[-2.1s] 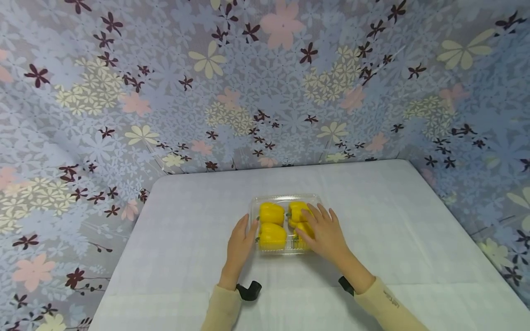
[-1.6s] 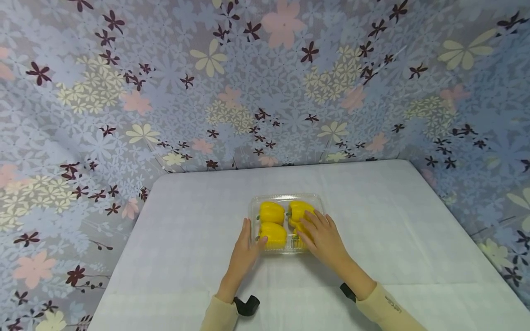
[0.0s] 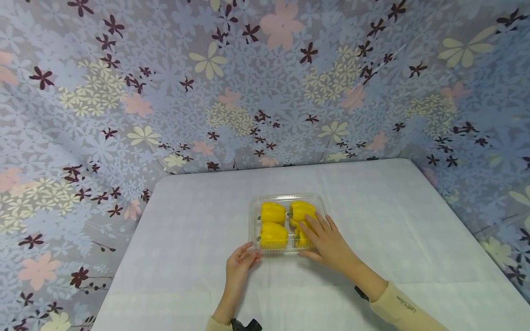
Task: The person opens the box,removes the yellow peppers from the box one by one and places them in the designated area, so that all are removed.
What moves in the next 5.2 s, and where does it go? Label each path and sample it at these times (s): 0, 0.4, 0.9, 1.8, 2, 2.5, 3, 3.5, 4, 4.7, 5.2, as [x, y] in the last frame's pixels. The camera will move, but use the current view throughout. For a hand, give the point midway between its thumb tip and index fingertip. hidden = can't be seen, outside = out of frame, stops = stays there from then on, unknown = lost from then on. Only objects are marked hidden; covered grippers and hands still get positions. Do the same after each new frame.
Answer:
clear plastic hinged box lid: [288, 222] [288, 221] [288, 221] [289, 218] [289, 216] [288, 211] [287, 195] [286, 180] [284, 170] stops
right hand: [306, 238] [304, 239] [306, 237] [308, 234] [307, 234] [306, 225] [308, 191] [304, 165] [308, 148] [318, 143] [318, 152]

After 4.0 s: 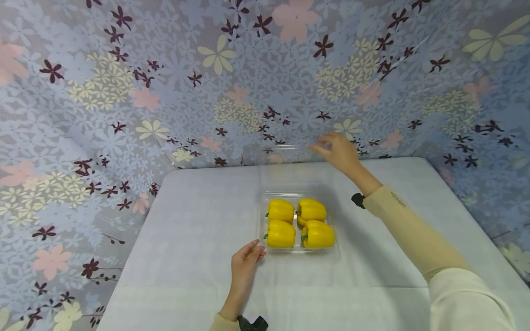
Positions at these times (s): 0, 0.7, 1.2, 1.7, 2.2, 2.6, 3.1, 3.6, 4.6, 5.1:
clear plastic hinged box lid: [294, 168] [294, 165] [293, 165] [292, 170] [293, 177] stops
left hand: [266, 242] [266, 242] [267, 238] [272, 232] stops
right hand: [319, 146] [330, 141] [328, 150] [328, 159] [327, 168] [328, 175] [329, 179] [314, 184] [308, 211] [304, 210]

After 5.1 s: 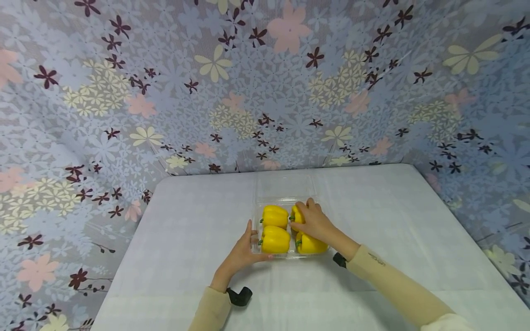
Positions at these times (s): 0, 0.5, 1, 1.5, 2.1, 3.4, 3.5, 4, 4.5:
yellow bell pepper: [305, 215] [305, 215] [305, 215] [303, 214] [305, 200] [332, 187] [334, 187] [339, 188] [342, 192]
right hand: [298, 214] [299, 213] [299, 213] [300, 211] [304, 196] [333, 182] [335, 182] [341, 184] [343, 188]

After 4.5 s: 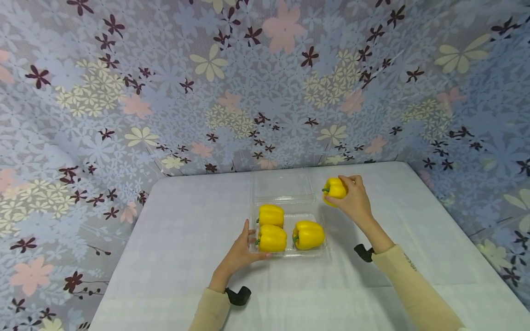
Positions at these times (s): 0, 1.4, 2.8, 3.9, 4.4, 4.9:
yellow bell pepper: [338, 190] [339, 202] [340, 214] stops
right hand: [339, 186] [340, 198] [340, 207] [342, 208] [342, 208] [343, 202]

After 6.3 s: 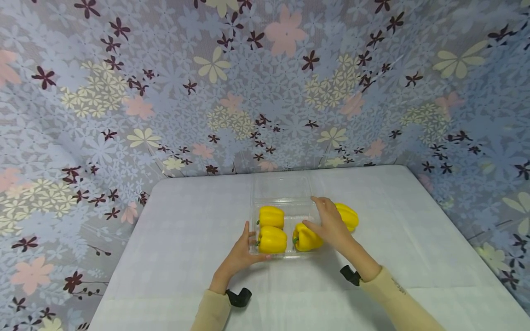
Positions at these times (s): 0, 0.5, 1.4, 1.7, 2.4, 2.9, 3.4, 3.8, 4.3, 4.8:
yellow bell pepper: [308, 237] [308, 237] [307, 237] [307, 237] [304, 238] [304, 237] [304, 237] [304, 236] [304, 234] [306, 225]
right hand: [313, 208] [307, 218] [304, 231] [302, 232] [299, 233] [298, 233] [298, 233] [299, 234] [300, 231] [303, 220]

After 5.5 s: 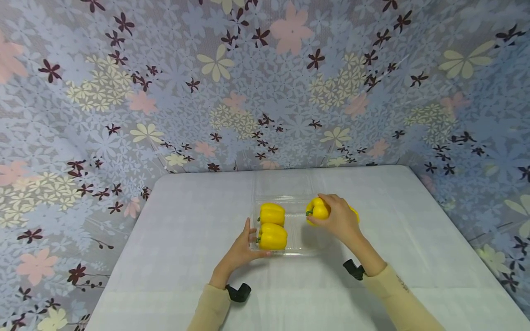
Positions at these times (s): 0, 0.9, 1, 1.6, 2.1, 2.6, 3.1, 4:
yellow bell pepper: [320, 211] [342, 204] [344, 204] [356, 202] [362, 203] [369, 206] [376, 209] [376, 216]
right hand: [319, 206] [341, 199] [343, 199] [355, 197] [363, 197] [369, 200] [377, 201] [376, 209]

